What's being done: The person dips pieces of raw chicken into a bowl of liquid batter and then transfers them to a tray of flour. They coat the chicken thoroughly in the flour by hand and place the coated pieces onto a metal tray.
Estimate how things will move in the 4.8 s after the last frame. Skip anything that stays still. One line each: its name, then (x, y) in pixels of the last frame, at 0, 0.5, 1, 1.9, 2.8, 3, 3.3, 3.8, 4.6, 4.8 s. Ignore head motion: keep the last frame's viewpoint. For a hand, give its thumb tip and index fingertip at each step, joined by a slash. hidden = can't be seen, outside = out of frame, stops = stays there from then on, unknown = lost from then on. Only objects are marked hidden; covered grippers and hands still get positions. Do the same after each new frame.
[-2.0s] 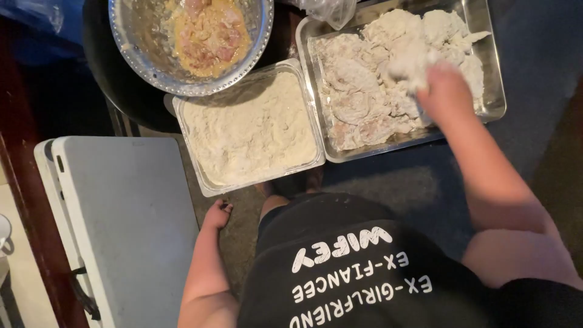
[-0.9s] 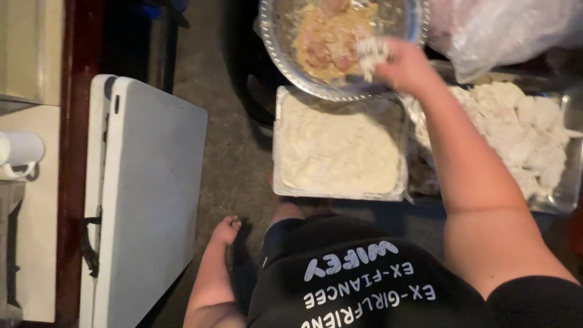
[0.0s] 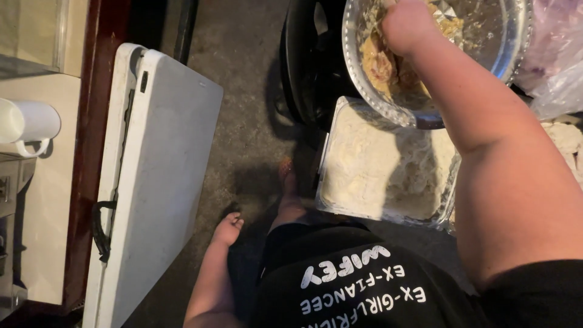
small chicken piece: hidden hidden (484, 79) (385, 171) (390, 167) stops
left hand: (244, 219)/(239, 214) (244, 217)/(240, 211) (249, 195)/(248, 190) (272, 223)/(267, 216) (268, 219)/(263, 211) (273, 205)/(268, 196) (274, 210)/(270, 201) (271, 209)/(267, 202) (268, 216)/(264, 209) (266, 218)/(262, 211)

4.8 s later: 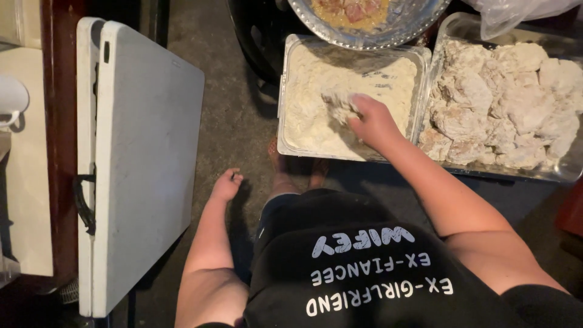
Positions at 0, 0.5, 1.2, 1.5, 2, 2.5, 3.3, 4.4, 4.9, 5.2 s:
small chicken piece: (338, 96) (338, 96) (354, 87) (360, 85) (358, 89) (356, 88) (371, 87) (364, 84) stops
right hand: (351, 119)/(350, 103) (367, 126)/(372, 103) (378, 108)/(383, 90) (377, 111)/(383, 94) (367, 112)/(369, 98) (365, 107)/(375, 95) (378, 125)/(385, 106) (363, 111)/(371, 89) (320, 130)/(314, 117) (362, 92)/(365, 78)

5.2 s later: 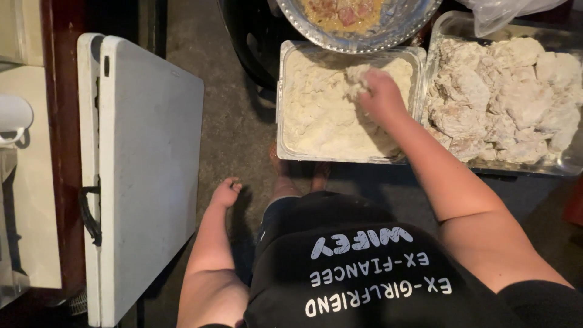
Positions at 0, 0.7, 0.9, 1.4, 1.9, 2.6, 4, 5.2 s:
small chicken piece: (358, 87) (367, 83) (381, 95) (367, 110) (354, 85) (358, 96) (360, 92) (363, 94)
left hand: (241, 184)/(238, 179) (276, 65)/(269, 39) (261, 104)/(256, 84) (236, 139)/(234, 125) (221, 136)/(222, 123) (218, 130)/(220, 118) (220, 136)/(222, 126) (221, 139)/(223, 130)
right hand: (358, 94)/(360, 81) (356, 100)/(364, 77) (366, 118)/(378, 100) (361, 124)/(366, 110) (336, 106)/(348, 85) (358, 119)/(371, 106) (319, 142)/(336, 115) (363, 130)/(369, 112)

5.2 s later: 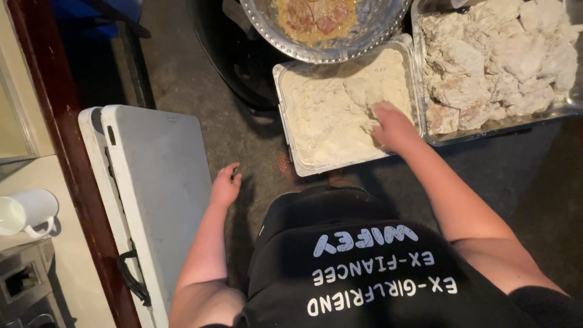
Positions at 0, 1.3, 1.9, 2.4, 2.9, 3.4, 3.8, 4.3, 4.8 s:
small chicken piece: (363, 94) (353, 105) (350, 105) (370, 82) (358, 93) (363, 96) (384, 100) (462, 88) hidden
left hand: (238, 174)/(237, 164) (234, 182)/(233, 173) (235, 183)/(234, 175) (233, 182)/(232, 175) (236, 185)/(234, 178) (237, 181)/(236, 174) (248, 185)/(244, 178) (295, 186)/(290, 181) (353, 74)/(328, 50)
right hand: (373, 128)/(374, 108) (370, 106)/(367, 118) (369, 120)/(371, 113) (395, 97)/(405, 79) (367, 125)/(373, 111) (379, 118)/(389, 102) (404, 107)/(414, 93) (514, 93)/(518, 77) (574, 98)/(573, 84)

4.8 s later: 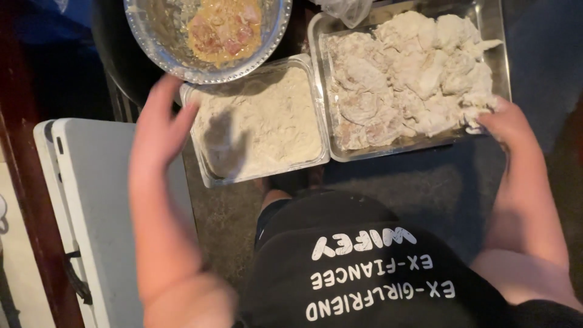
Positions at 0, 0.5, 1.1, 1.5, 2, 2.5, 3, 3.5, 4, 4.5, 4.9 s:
chicken wing: hidden hidden hidden hidden hidden hidden hidden hidden (240, 35) (272, 27) (285, 113)
left hand: (195, 93)/(179, 71) (245, 19)/outside (12, 144)/outside (159, 234)/(150, 234) (167, 203)/(163, 194) (173, 225)/(171, 220) (178, 212)/(176, 207) (169, 221)/(169, 215) (172, 214)/(172, 209) (172, 201)/(170, 193) (167, 199)/(165, 191)
right hand: (478, 116)/(481, 102) (479, 117)/(493, 107) (231, 22)/(220, 3) (214, 27)/(201, 28) (219, 39)/(219, 35) (210, 42)/(211, 37) (193, 31)/(199, 8) (207, 40)/(218, 31) (223, 47)/(229, 31) (260, 24)/(255, 10) (269, 113)/(261, 95)

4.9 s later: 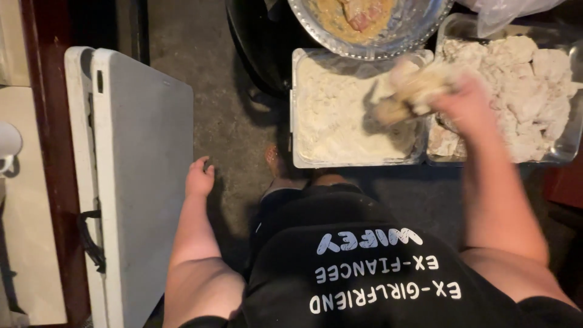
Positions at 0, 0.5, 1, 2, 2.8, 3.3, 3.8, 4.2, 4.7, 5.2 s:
chicken wing: (401, 102) (349, 116) (349, 116) (349, 116) (349, 116) (349, 116) (351, 118) (352, 119) (357, 118) (347, 116)
left hand: (211, 166)/(207, 157) (244, 177)/(239, 168) (246, 193)/(241, 186) (247, 194)/(242, 188) (248, 187)/(244, 182) (250, 183)/(246, 177) (249, 184)/(245, 178) (249, 183)/(245, 177) (246, 186)/(242, 179) (251, 189)/(247, 183)
right hand: (424, 101)/(421, 80) (410, 87)/(419, 74) (391, 78)/(385, 82) (336, 126)/(327, 109) (387, 125)/(395, 109) (378, 124)/(374, 106) (360, 143)/(358, 122) (368, 130)/(363, 116) (377, 115)/(374, 102) (343, 114)/(334, 103)

